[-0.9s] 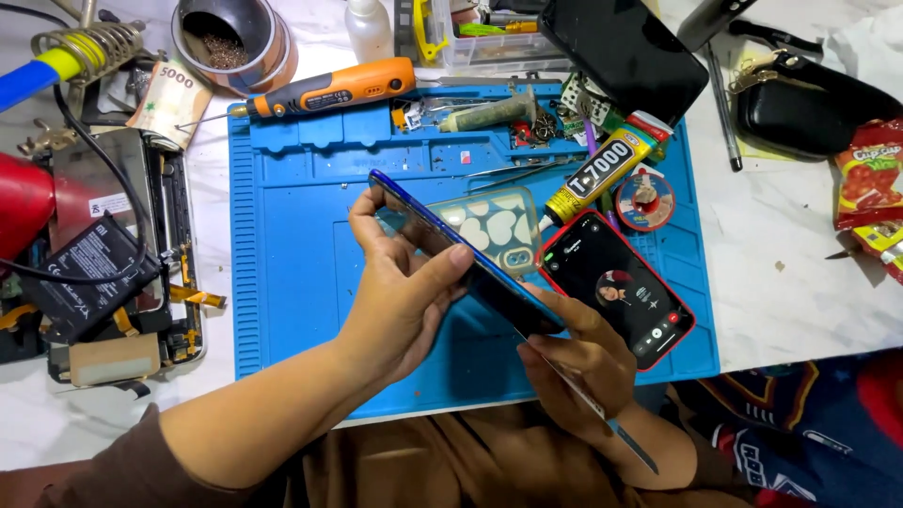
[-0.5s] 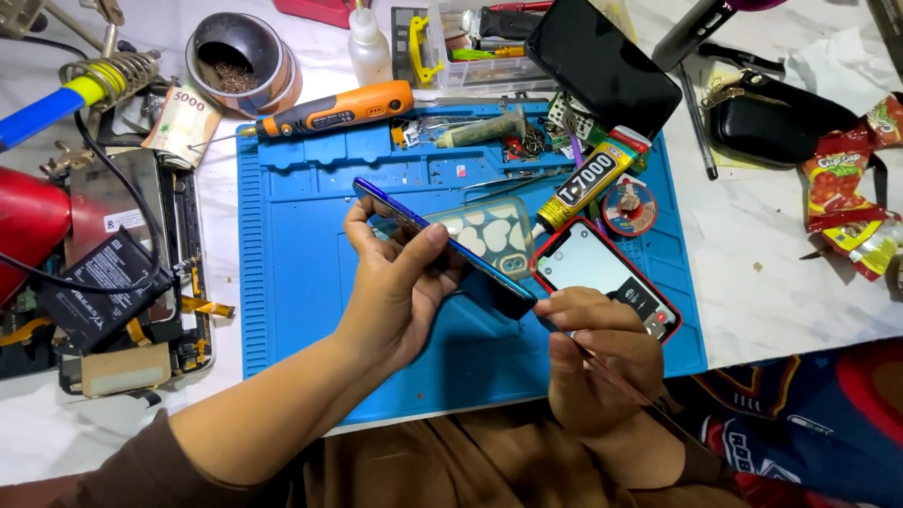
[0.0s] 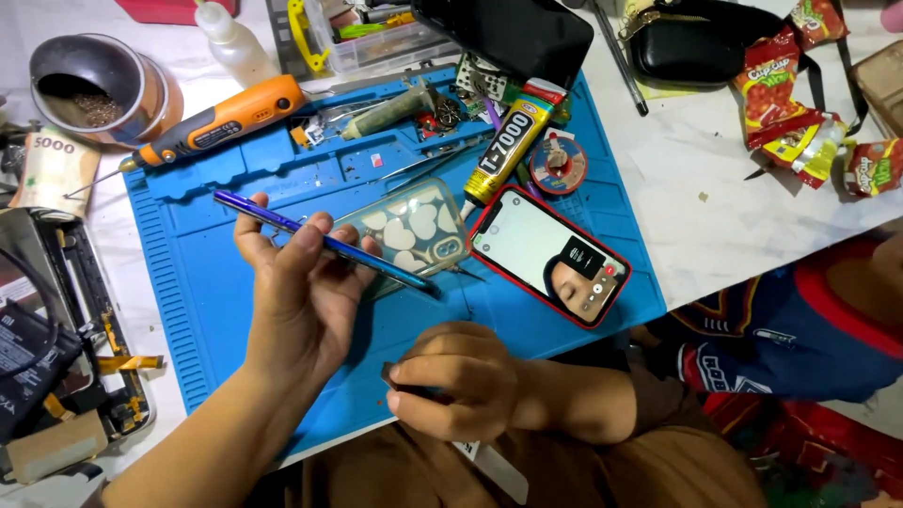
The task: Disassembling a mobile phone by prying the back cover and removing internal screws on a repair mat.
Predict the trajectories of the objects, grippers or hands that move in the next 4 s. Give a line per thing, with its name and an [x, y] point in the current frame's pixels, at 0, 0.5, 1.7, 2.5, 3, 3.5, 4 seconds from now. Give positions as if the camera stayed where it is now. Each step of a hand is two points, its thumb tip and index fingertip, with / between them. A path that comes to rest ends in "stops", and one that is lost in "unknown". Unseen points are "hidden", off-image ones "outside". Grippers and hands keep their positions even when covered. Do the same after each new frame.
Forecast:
blue-purple smartphone: [325, 243] [304, 232] [311, 226] [299, 225] [307, 221] [319, 224] [320, 225]
smartphone in red case: [549, 257] [549, 257] [544, 259] [690, 3] outside outside outside
flat metal pry tool: [466, 444] [703, 300] [723, 159] stops
left hand: [321, 228]/[266, 202] [304, 214]/[239, 186] [310, 215]/[247, 186] [301, 215]/[238, 196] [312, 211]/[251, 190] [319, 211]/[256, 184] [320, 210]/[259, 180]
right hand: [399, 394]/[394, 405] [618, 251]/[646, 244] [545, 309]/[567, 230] [641, 43]/outside [628, 20]/outside [615, 1]/outside [613, 4]/outside

